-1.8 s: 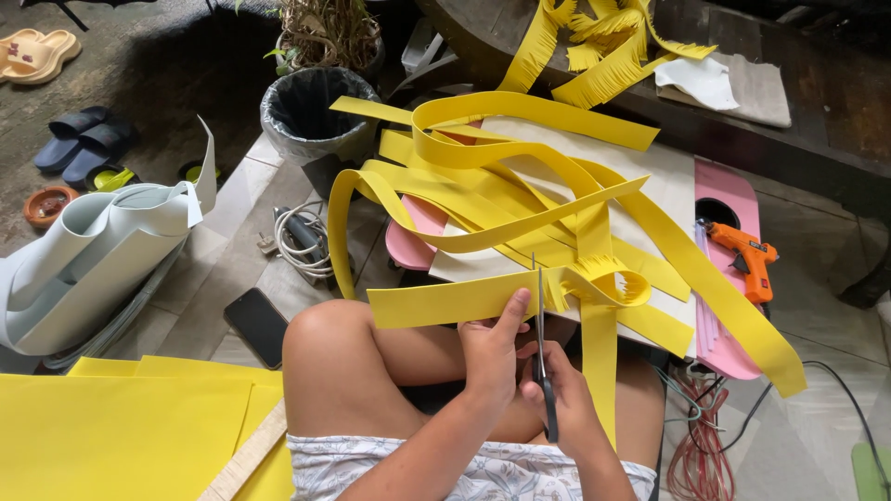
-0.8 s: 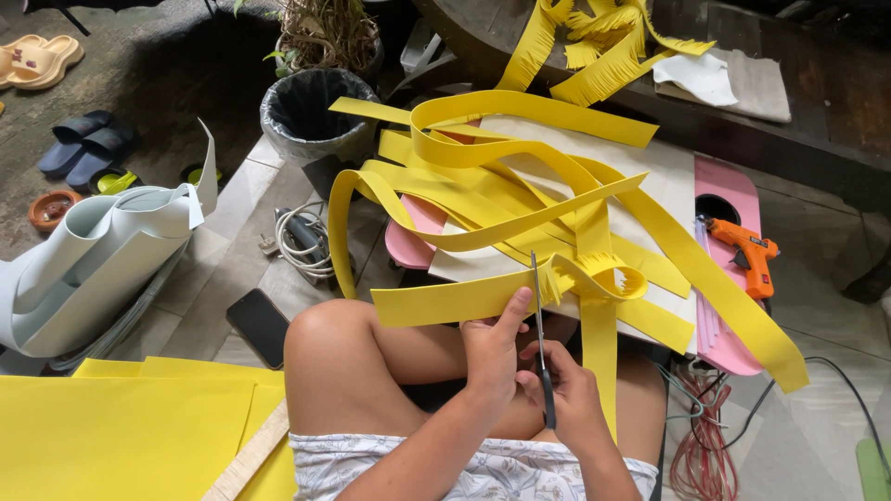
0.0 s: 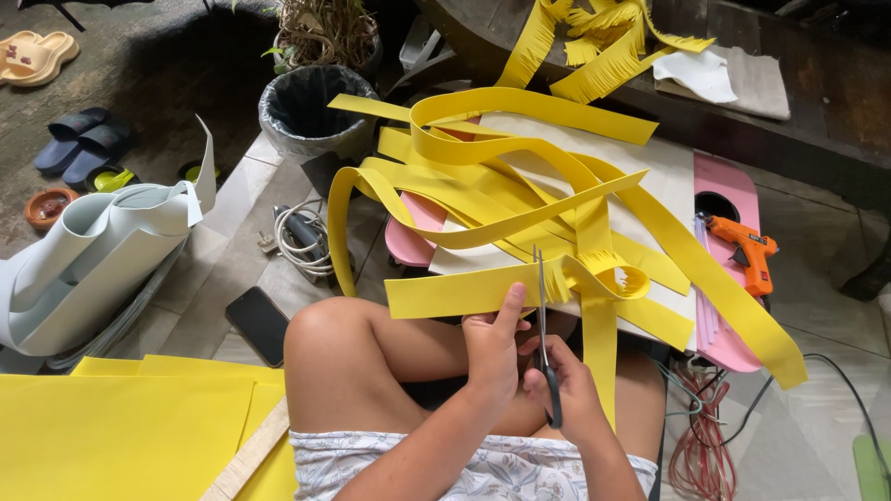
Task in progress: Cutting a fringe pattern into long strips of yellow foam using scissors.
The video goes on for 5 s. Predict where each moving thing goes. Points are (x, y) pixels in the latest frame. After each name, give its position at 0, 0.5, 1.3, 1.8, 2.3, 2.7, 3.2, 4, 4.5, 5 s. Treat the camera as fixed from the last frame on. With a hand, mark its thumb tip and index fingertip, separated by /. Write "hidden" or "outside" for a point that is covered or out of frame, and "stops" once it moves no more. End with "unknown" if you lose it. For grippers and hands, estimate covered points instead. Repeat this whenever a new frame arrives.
left hand: (516, 291)/(521, 293) (522, 295)/(520, 289) (523, 296)/(519, 294) (525, 297)/(520, 292) (527, 298)/(527, 300) (524, 297)/(526, 298) (518, 296)/(520, 296) (523, 297)/(523, 294) (526, 299)/(527, 300) (531, 301)/(531, 303)

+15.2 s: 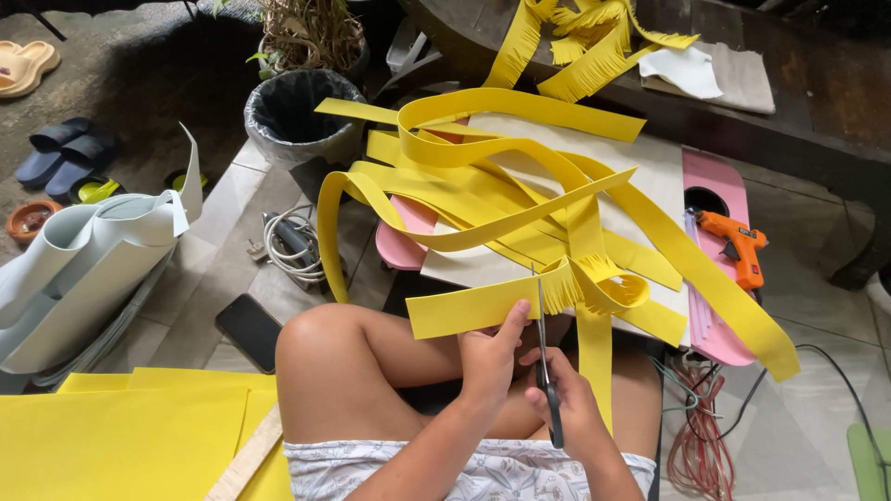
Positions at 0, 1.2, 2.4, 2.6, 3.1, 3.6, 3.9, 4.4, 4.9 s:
right hand: (526, 386)/(523, 363) (520, 389)/(525, 366) (510, 383)/(519, 367) (508, 387)/(518, 360) (505, 386)/(519, 365) (508, 384)/(522, 367) stops

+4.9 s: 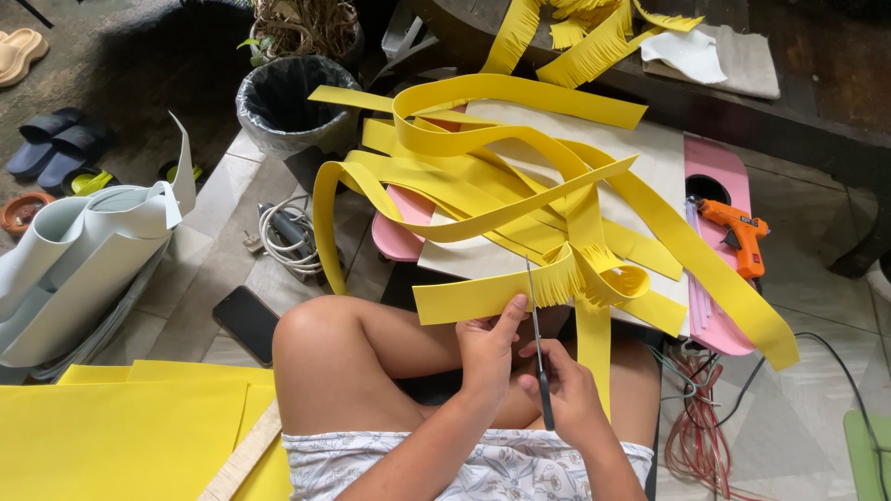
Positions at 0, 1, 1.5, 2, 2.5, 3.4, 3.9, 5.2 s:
black-handled scissors: (537, 344) (548, 344) (566, 355) (576, 351) (570, 359) (563, 351) (552, 349) (550, 350)
partly fringed yellow foam strip: (535, 287) (550, 287) (571, 292) (580, 289) (578, 293) (566, 288) (555, 289) (554, 289)
left hand: (521, 302)/(520, 302) (533, 309)/(531, 305) (553, 313)/(551, 309) (567, 317)/(559, 309) (557, 310)/(554, 304) (543, 309)/(538, 302) (537, 310)/(531, 304) (530, 310)/(527, 304)
right hand: (514, 379)/(524, 359) (523, 381)/(532, 359) (543, 386)/(548, 364) (551, 386)/(560, 371) (546, 389)/(558, 364) (537, 386)/(550, 367) (528, 381)/(541, 367) (527, 382)/(536, 368)

